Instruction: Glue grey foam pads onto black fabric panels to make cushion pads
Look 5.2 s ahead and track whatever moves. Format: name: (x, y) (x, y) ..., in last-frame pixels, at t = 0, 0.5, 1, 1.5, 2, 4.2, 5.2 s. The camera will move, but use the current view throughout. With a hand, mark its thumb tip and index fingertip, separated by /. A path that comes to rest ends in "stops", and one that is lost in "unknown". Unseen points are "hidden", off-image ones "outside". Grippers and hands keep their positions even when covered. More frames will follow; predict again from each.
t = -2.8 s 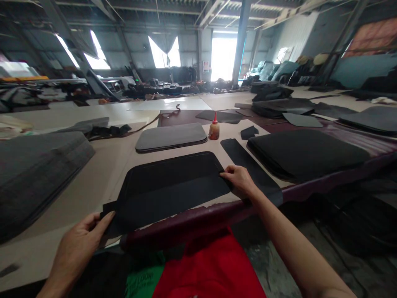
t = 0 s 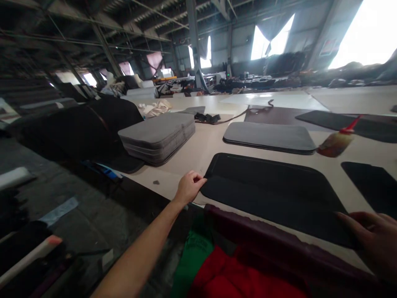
glue bottle with red nozzle: (336, 143) (336, 143) (336, 143) (336, 143) (336, 143) (300, 149) (231, 187)
left hand: (205, 179)/(202, 183) (206, 181)/(203, 185) (232, 192)/(230, 180) (279, 251)/(272, 204) (228, 217)/(223, 183) (203, 214)/(213, 186) (202, 199)/(203, 192)

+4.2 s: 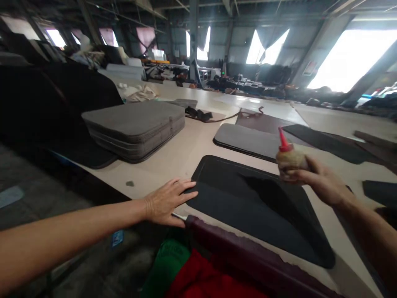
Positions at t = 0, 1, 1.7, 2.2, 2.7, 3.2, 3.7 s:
glue bottle with red nozzle: (290, 163) (218, 201) (212, 197) (212, 195) (214, 196) (224, 198) (257, 210)
left hand: (184, 228)/(198, 194) (185, 210)/(187, 201) (188, 205)/(185, 199) stops
right hand: (291, 168)/(289, 158) (224, 198)/(219, 191) (218, 191)/(213, 187) (219, 188)/(213, 184) (220, 186)/(213, 183) (230, 188)/(224, 185) (262, 199)/(255, 197)

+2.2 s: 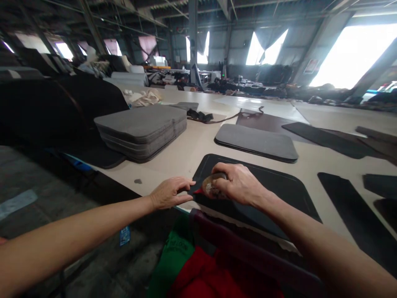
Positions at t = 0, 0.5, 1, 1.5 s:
glue bottle with red nozzle: (213, 186) (214, 187) (223, 189) (253, 199)
right hand: (219, 180)/(213, 178) (220, 178)/(214, 177) (228, 180)/(223, 178) (258, 189)/(252, 188)

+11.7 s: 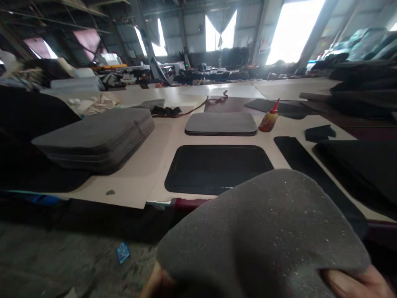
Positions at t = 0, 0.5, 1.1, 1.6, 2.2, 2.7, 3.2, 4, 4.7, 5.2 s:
grey foam pad: hidden hidden (214, 158) (217, 166) (218, 168) (217, 168) (217, 170) (223, 168) (223, 172) (217, 169)

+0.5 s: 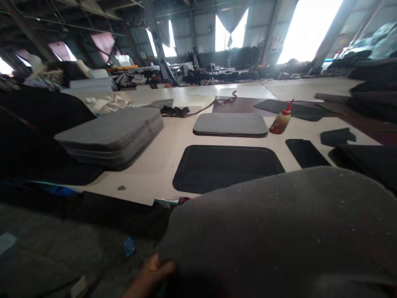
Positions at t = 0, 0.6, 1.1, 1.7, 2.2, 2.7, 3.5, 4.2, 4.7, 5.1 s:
grey foam pad: hidden (223, 158) (225, 167) (226, 168) (226, 168) (225, 170) (231, 169) (231, 173) (225, 170) (225, 170)

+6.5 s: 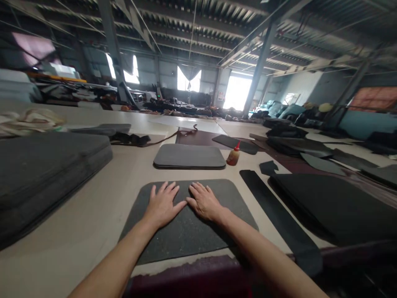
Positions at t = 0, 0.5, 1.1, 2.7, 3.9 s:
grey foam pad: (189, 219) (189, 219) (189, 219) (188, 98) (190, 154)
left hand: (184, 201)/(180, 188) (177, 195)/(171, 188) (139, 220)/(142, 203) (139, 105)/(138, 108) (154, 162)/(164, 156)
right hand: (187, 199)/(189, 187) (226, 197)/(233, 188) (228, 199)/(225, 191) (224, 115)/(220, 114) (218, 164)/(211, 160)

